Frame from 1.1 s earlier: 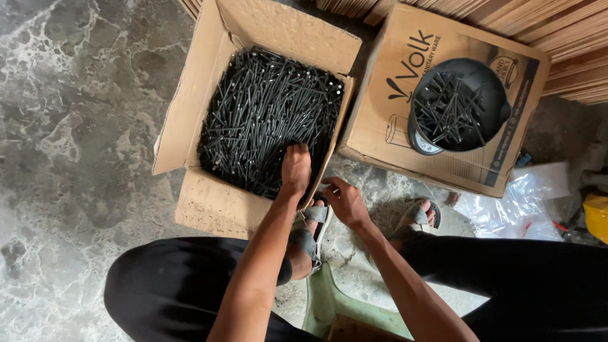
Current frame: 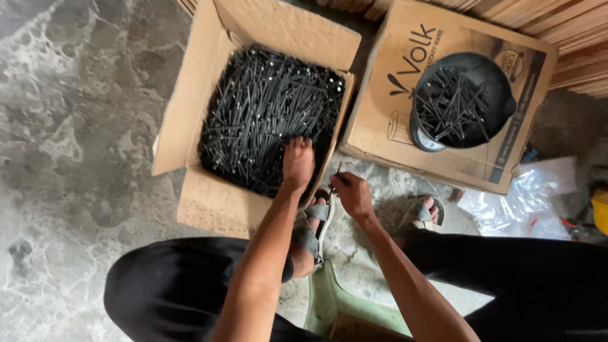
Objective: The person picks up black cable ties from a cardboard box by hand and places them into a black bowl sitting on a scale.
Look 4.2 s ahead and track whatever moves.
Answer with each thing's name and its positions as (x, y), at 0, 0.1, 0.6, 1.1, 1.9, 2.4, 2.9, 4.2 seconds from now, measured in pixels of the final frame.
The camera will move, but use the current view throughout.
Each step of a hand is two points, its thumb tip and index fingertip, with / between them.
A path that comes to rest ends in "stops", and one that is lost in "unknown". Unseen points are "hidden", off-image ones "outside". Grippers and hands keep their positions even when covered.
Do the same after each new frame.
small bunch of black cable ties: (336, 178) (337, 177) (329, 164) (388, 155) (430, 150) hidden hidden hidden
small bunch of black cable ties: hidden hidden hidden hidden hidden hidden (305, 140) (453, 141)
left hand: (309, 153)/(307, 147) (309, 151)/(308, 146) (326, 157)/(329, 152) (326, 154)/(327, 148) (334, 171)/(333, 170) (321, 149)/(310, 144) (313, 150)/(308, 149) (303, 158)/(304, 156)
right hand: (331, 178)/(332, 178) (332, 179)/(333, 179) (326, 162)/(329, 163) (384, 159)/(382, 159) (427, 149)/(425, 150) (363, 183)/(360, 181) (361, 190)/(358, 187) (444, 132)/(446, 138)

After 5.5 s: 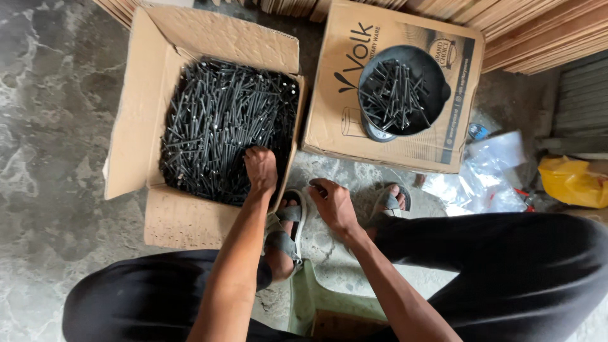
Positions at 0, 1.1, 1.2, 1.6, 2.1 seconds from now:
small bunch of black cable ties: hidden (263, 169) (263, 168) (286, 171) (339, 161)
left hand: (263, 154)/(264, 160) (263, 168)/(264, 167) (264, 169)/(265, 168) (291, 186)/(291, 176) (287, 173)/(285, 162)
right hand: (310, 187)/(311, 183) (305, 196)/(305, 189) (300, 191)/(301, 188) (287, 162)/(285, 172) (328, 163)/(333, 162)

